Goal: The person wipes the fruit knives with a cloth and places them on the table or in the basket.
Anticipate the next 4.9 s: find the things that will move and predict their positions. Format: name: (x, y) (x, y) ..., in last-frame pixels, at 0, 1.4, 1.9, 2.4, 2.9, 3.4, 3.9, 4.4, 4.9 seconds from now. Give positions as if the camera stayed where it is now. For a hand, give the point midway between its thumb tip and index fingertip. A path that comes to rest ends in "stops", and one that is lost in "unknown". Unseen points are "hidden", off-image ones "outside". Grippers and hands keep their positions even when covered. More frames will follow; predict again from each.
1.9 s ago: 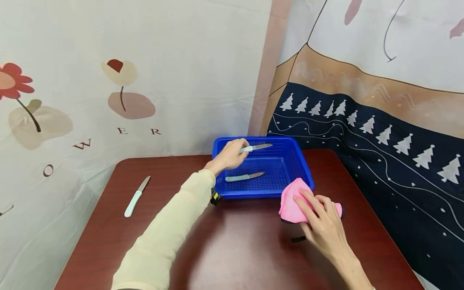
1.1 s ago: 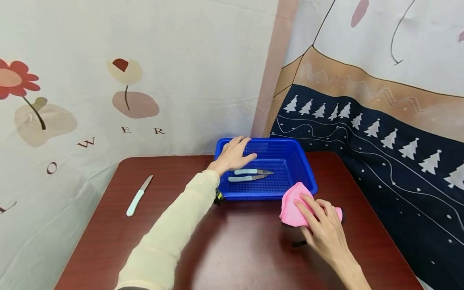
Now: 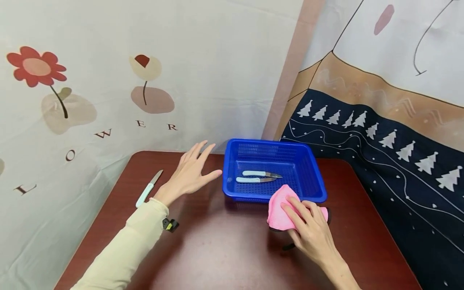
pink cloth: (286, 209) (247, 220) (247, 221) (249, 221) (251, 218) (252, 203) (246, 194) (239, 193) (242, 190)
fruit knife with pale blue handle: (150, 187) (150, 187) (149, 187) (151, 187) (155, 185) (179, 175) (209, 176) hidden hidden
left hand: (211, 157) (143, 186) (142, 189) (141, 190) (145, 187) (171, 176) (201, 178) (222, 184) (221, 185)
right hand: (280, 215) (241, 227) (241, 227) (243, 227) (244, 225) (246, 210) (239, 200) (231, 201) (235, 198)

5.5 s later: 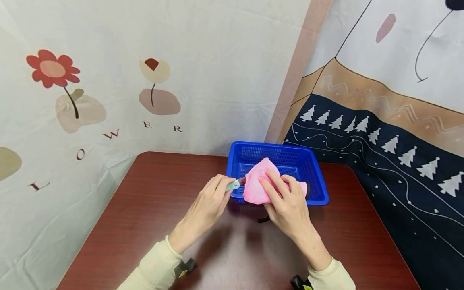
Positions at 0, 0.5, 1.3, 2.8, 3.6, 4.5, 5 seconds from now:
pink cloth: (264, 182) (280, 175) (247, 189) (285, 175) (249, 189) (258, 185) (273, 179)
right hand: (256, 189) (271, 181) (239, 195) (276, 180) (242, 194) (249, 191) (264, 183)

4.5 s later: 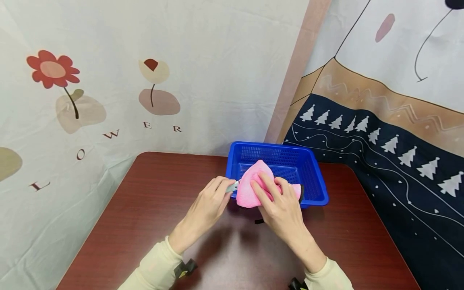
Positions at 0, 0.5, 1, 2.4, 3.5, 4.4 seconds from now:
pink cloth: (257, 185) (272, 178) (278, 174) (249, 187) (283, 175) (241, 192)
right hand: (248, 190) (263, 183) (270, 179) (241, 193) (274, 180) (233, 198)

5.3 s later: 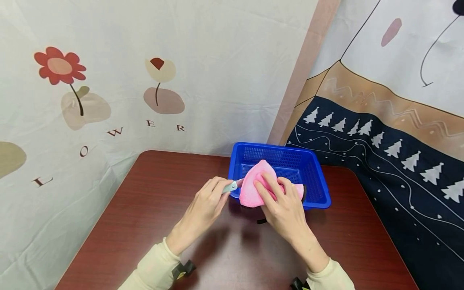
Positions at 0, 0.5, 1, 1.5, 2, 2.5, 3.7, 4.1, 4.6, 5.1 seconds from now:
pink cloth: (260, 184) (278, 178) (286, 177) (276, 182) (255, 198) (252, 203) (280, 181) (287, 178) (265, 190) (248, 204)
fruit knife with pale blue handle: (233, 186) (234, 185) (234, 185) (235, 186) (230, 210) (228, 215) (241, 201) (241, 201) (239, 201) (237, 202)
left hand: (224, 187) (223, 188) (226, 189) (229, 189) (235, 199) (236, 203) (234, 208) (234, 208) stops
right hand: (251, 192) (270, 184) (277, 183) (268, 188) (249, 204) (243, 209) (271, 188) (277, 183) (257, 196) (240, 210)

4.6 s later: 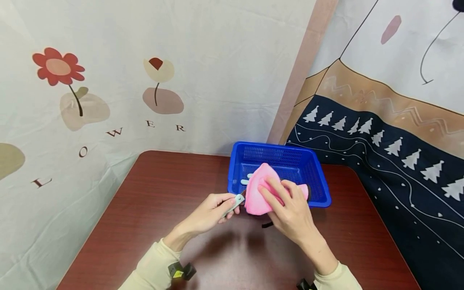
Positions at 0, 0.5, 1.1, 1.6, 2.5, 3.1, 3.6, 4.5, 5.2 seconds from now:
pink cloth: (265, 189) (248, 204) (257, 195) (270, 185) (276, 181) (251, 202) (255, 197) (272, 182) (266, 188)
fruit knife with pale blue handle: (239, 201) (237, 201) (235, 203) (238, 200) (239, 199) (234, 206) (229, 212) (238, 202) (237, 200)
right hand: (257, 196) (240, 210) (248, 202) (261, 192) (267, 187) (243, 207) (246, 204) (262, 189) (258, 195)

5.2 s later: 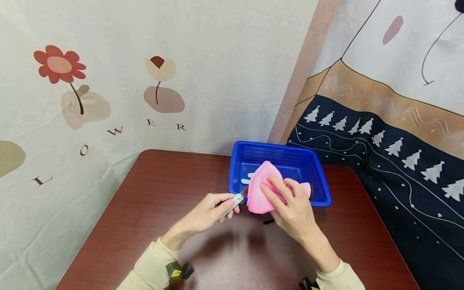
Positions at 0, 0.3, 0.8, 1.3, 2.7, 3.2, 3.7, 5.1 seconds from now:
pink cloth: (267, 188) (252, 202) (251, 203) (261, 194) (302, 192) (309, 204) (309, 212) (301, 218)
fruit knife with pale blue handle: (238, 200) (226, 212) (226, 215) (237, 203) (244, 189) (258, 177) (269, 173) (268, 192)
left hand: (232, 207) (229, 208) (229, 209) (232, 210) (236, 193) (250, 180) (261, 176) (255, 163)
right hand: (259, 194) (244, 207) (243, 208) (252, 200) (292, 197) (302, 209) (304, 218) (296, 223)

